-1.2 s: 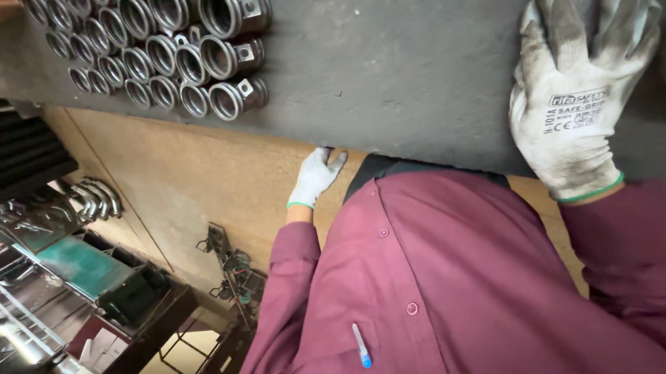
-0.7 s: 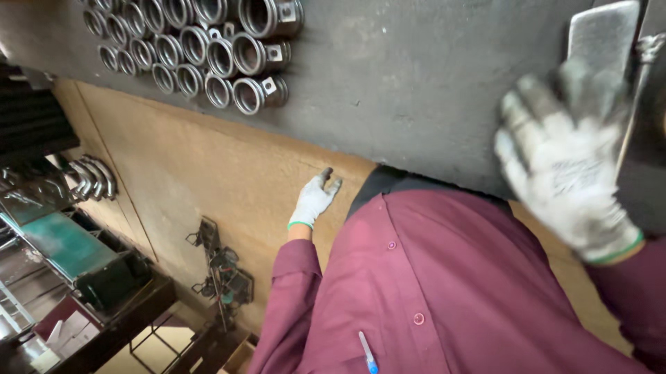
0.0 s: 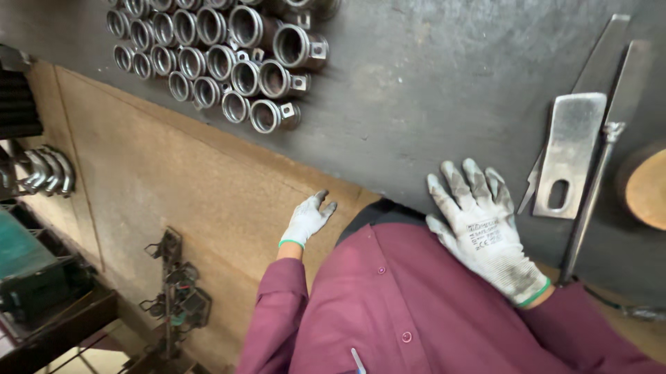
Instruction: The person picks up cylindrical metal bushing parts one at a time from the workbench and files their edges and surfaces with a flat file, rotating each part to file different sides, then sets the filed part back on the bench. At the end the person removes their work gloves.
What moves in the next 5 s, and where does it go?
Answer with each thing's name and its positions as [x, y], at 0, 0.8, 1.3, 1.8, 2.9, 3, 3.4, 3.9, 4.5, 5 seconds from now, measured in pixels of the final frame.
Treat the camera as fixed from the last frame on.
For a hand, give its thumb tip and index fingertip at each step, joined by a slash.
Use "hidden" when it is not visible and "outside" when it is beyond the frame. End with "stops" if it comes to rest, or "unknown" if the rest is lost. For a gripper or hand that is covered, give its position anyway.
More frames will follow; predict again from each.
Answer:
white and grey work glove with green cuff: [307, 219] [310, 236] [306, 221] [271, 266] [216, 261] [200, 258] [84, 209] [50, 168] [51, 105] [55, 81]
left hand: [337, 202]/[327, 187] [333, 213]/[324, 203] [327, 199]/[319, 188] [280, 243]/[278, 236] [206, 236]/[215, 237] [182, 236]/[198, 232] [61, 206]/[69, 177] outside/[26, 129] [21, 65]/[31, 58] [71, 75]/[83, 65]
right hand: [432, 222]/[433, 177] [418, 205]/[424, 159] [423, 197]/[429, 154] [305, 179]/[297, 147] [176, 160]/[170, 143] [142, 160]/[134, 143] [52, 186]/[51, 177] [38, 115]/[56, 122] [27, 43]/[48, 58] [26, 81]/[11, 67]

